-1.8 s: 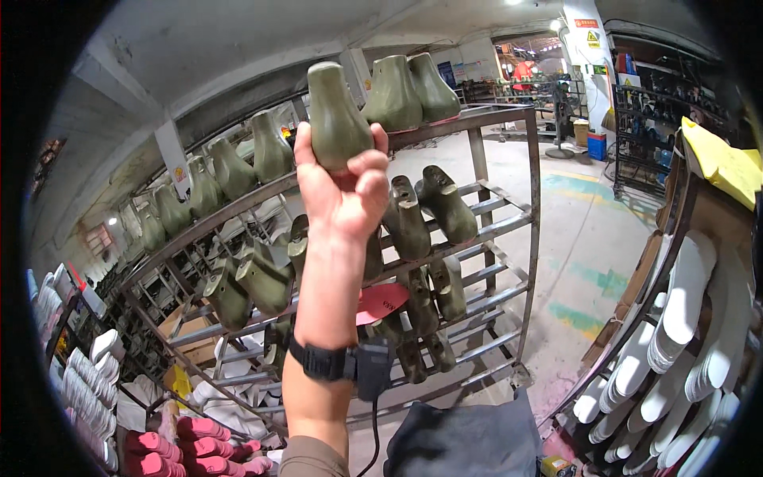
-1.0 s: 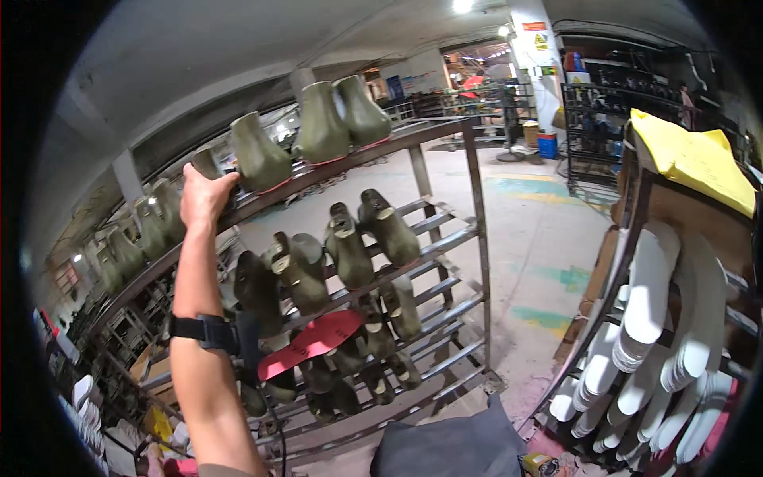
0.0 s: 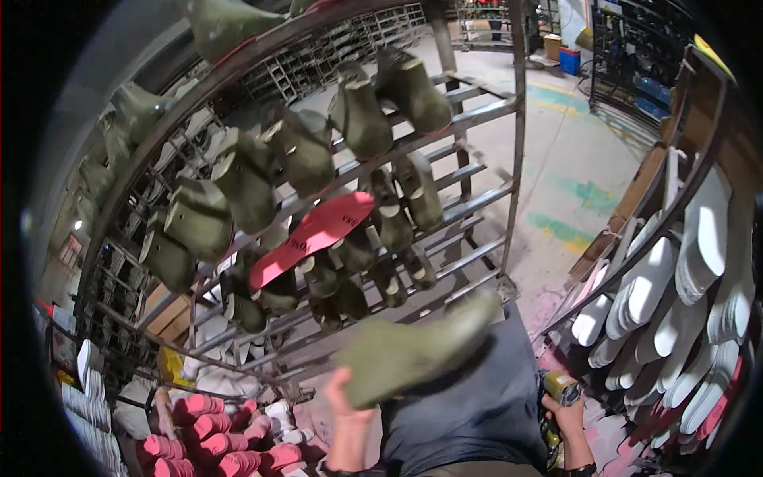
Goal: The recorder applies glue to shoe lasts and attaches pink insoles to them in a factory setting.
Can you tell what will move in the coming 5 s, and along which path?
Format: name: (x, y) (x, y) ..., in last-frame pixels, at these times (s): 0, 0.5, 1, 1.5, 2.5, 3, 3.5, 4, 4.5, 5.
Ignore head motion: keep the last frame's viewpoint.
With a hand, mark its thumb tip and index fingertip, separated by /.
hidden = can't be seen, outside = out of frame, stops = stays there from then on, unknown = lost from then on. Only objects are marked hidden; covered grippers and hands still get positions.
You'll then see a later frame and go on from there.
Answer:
green shoe last: (411, 348) (465, 379) (463, 382) (468, 365) (467, 360) (470, 363) (471, 362) (477, 385) (236, 225) (149, 51)
yellow staple gun: (560, 388) (541, 344) (540, 349) (546, 352) (556, 370) (522, 403) (531, 403) (561, 394) (553, 389) (550, 391)
pink insole: (312, 237) (312, 237) (343, 248) (499, 366) (499, 366) (493, 366) (490, 371) (479, 347) hidden hidden
left hand: (339, 371)/(358, 354) (365, 353)/(358, 345) (295, 318)/(279, 286) (422, 403)/(434, 375) (418, 397)/(436, 364) (421, 397)/(441, 364) (422, 400)/(440, 366) (451, 411)/(452, 382) (233, 344)/(263, 270) (122, 77)/(170, 51)
right hand: (543, 400)/(552, 389) (524, 356)/(534, 347) (523, 360)/(536, 346) (530, 364)/(535, 358) (540, 387)/(552, 372) (518, 421)/(522, 390) (524, 422)/(530, 396) (543, 415)/(564, 393) (540, 408)/(554, 390) (541, 415)/(555, 395)

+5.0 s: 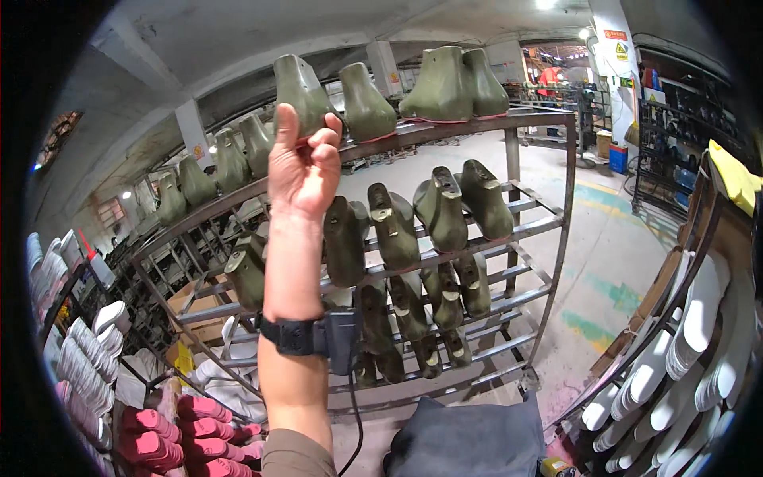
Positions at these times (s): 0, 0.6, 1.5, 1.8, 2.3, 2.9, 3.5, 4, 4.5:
green shoe last: (305, 100) (321, 118) stops
green shoe last: (258, 145) (261, 130) (298, 309) (462, 435) (500, 437) (503, 436) (501, 438) (491, 439) (495, 438)
yellow staple gun: (554, 467) (558, 465) (564, 460) (567, 457) (567, 417) (566, 416) (564, 417) (560, 421) (549, 430)
pink insole: hidden hidden hidden hidden hidden hidden (220, 474) (431, 388) (418, 351)
left hand: (279, 110)/(323, 110) (280, 121)/(238, 114) (235, 365)/(247, 342) (411, 430)/(423, 423) (396, 439)/(401, 440) (218, 452)/(214, 469) (221, 466)/(226, 473) (410, 429)/(392, 410) (403, 370)/(394, 351)
right hand: outside/(558, 473) outside/(554, 469) outside/(555, 467) (551, 468)/(561, 450) (555, 424)/(563, 415) (555, 423)/(563, 418) (555, 425)/(562, 418) (545, 431)/(555, 423) (535, 437)/(547, 427)

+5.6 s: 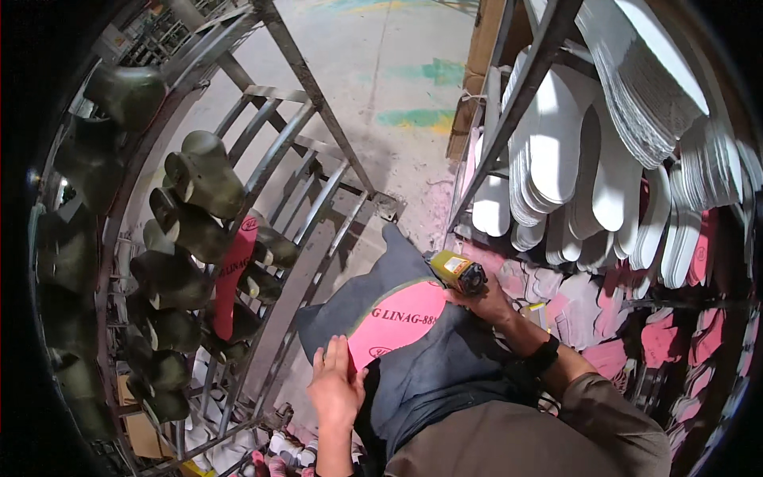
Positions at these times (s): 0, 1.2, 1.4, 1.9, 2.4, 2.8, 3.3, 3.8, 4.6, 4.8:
green shoe last: (372, 310) (363, 317) (374, 311) (407, 323) (173, 366) hidden hidden hidden hidden hidden
green shoe last: hidden hidden hidden hidden hidden hidden hidden hidden (193, 412) (343, 346)
yellow staple gun: (457, 271) (457, 330) (456, 347) (486, 301) (482, 277) (489, 280) (489, 277) (485, 284) (489, 282) (499, 269)
pink insole: (397, 321) (396, 318) (402, 321) (396, 302) (154, 373) (81, 381) hidden hidden hidden hidden
left hand: (362, 373)/(341, 338) (361, 372)/(341, 335) (366, 375)/(345, 340) (369, 363)/(350, 326) (252, 467)/(187, 389) unknown
right hand: (446, 293)/(450, 280) (464, 354)/(451, 321) (462, 368)/(449, 333) (483, 332)/(492, 301) (480, 308)/(493, 272) (486, 306)/(497, 281) (486, 306)/(490, 288) (482, 314)/(485, 299) (482, 311)/(485, 283) (488, 295)/(492, 280)

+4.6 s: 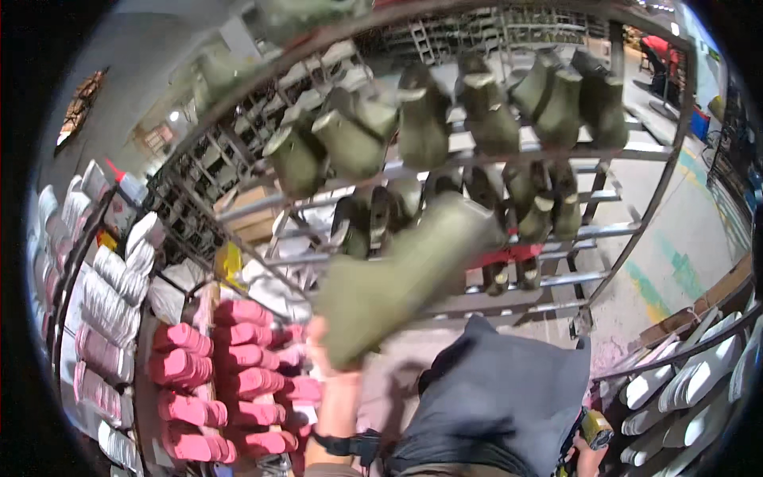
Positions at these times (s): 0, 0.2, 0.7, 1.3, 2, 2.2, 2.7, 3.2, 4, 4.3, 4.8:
green shoe last: (399, 280) (513, 368) (542, 390) (548, 392) (543, 391) (544, 396) (528, 395) (524, 394) (525, 374) (536, 376) (531, 372)
yellow staple gun: (595, 428) (604, 429) (612, 386) (615, 383) (610, 383) (613, 386) (602, 390) (597, 392) (599, 401) (593, 401) (584, 430)
pink insole: hidden hidden hidden hidden hidden (262, 351) (508, 258) (457, 194) (538, 395) stops
left hand: (310, 317)/(327, 293) (467, 358)/(476, 354) (405, 358)/(408, 351) (251, 342)/(240, 354) (234, 345)/(238, 356) (282, 371)/(282, 367) (452, 305)/(445, 263) (415, 227)/(410, 190) (486, 399)/(507, 375) (486, 401)/(512, 372) (484, 393)/(513, 364)
right hand: (574, 439)/(591, 427) (583, 436)/(592, 431) (599, 390)/(609, 382) (604, 386)/(611, 381) (596, 386)/(603, 382) (598, 392)/(604, 388) (588, 392)/(597, 386) (579, 398)/(586, 394) (581, 406)/(592, 398) (577, 406)/(583, 399) (568, 439)/(579, 429)

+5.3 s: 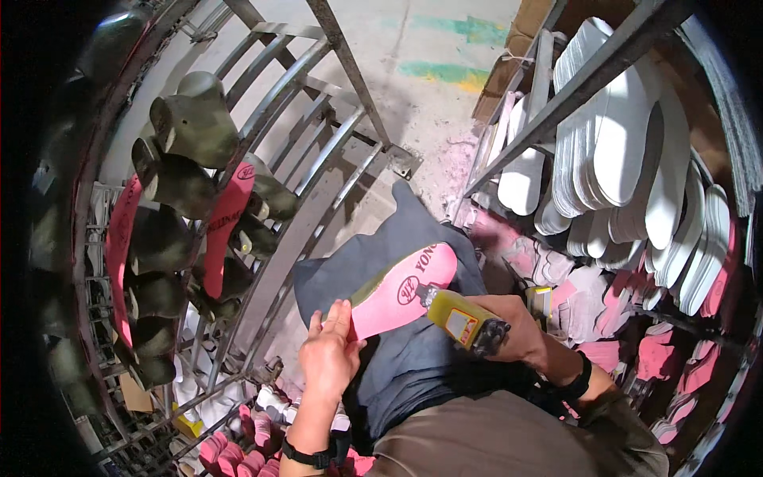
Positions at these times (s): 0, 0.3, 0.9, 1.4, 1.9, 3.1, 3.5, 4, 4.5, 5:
green shoe last: (372, 286) (380, 281) (375, 307) hidden hidden hidden hidden hidden hidden hidden
green shoe last: hidden hidden hidden hidden hidden hidden (305, 340) (382, 292) (374, 285) hidden
yellow staple gun: (465, 321) (480, 313) (508, 263) (500, 252) (499, 251) (484, 266) (492, 264) (459, 218) (455, 229) (450, 223)
pink insole: (227, 229) (227, 229) (227, 229) (227, 229) (227, 229) (227, 229) (227, 229) (227, 229) (245, 227) (406, 250)
pink insole: (403, 291) (406, 290) (339, 290) hidden hidden hidden hidden hidden hidden hidden
left hand: (357, 345)/(347, 303) (362, 348)/(349, 303) (376, 363)/(364, 323) unknown
right hand: (468, 348)/(455, 306) (478, 334)/(475, 302) (500, 292)/(514, 262) (493, 280)/(501, 255) (492, 283)/(512, 257) (477, 294)/(477, 275) (480, 288)/(487, 277) (448, 243)/(455, 226) (435, 251)/(447, 228) (432, 246)/(444, 218)

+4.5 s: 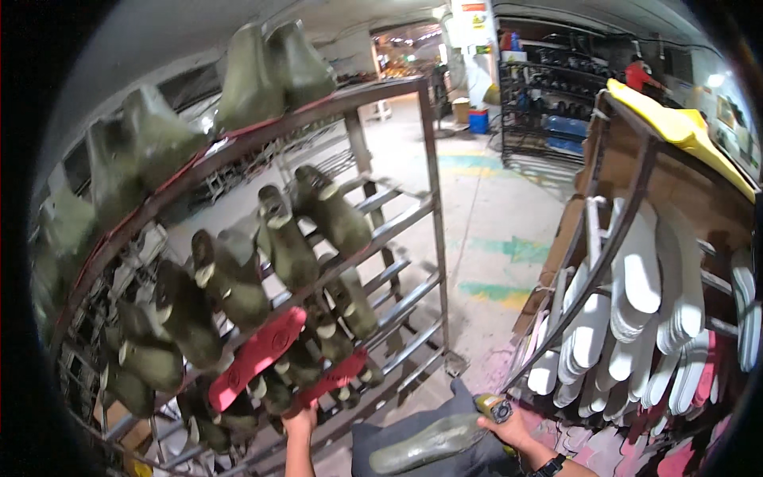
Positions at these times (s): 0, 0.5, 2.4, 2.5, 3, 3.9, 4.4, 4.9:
green shoe last: (427, 444) hidden (421, 418) (417, 421) (430, 431) (453, 449) (334, 459) hidden
yellow staple gun: (494, 408) (491, 404) (512, 414) (522, 417) (508, 452) (521, 435) (523, 422) (514, 422)
pink insole: (330, 379) (461, 418) (446, 440) (446, 440) (449, 440) (445, 433) (293, 445) (185, 416)
left hand: (317, 407)/(300, 394) (407, 459)/(396, 438) (403, 472)/(395, 441) (403, 471)/(397, 439) (407, 473)/(401, 440) (407, 471)/(404, 443) outside/(330, 475) unknown
right hand: (478, 422)/(487, 408) (476, 419)/(486, 402) (500, 428)/(505, 421) (510, 435)/(513, 430) (510, 466)/(502, 445) (513, 460)/(528, 431) (517, 444)/(533, 419) (514, 446)/(530, 425)

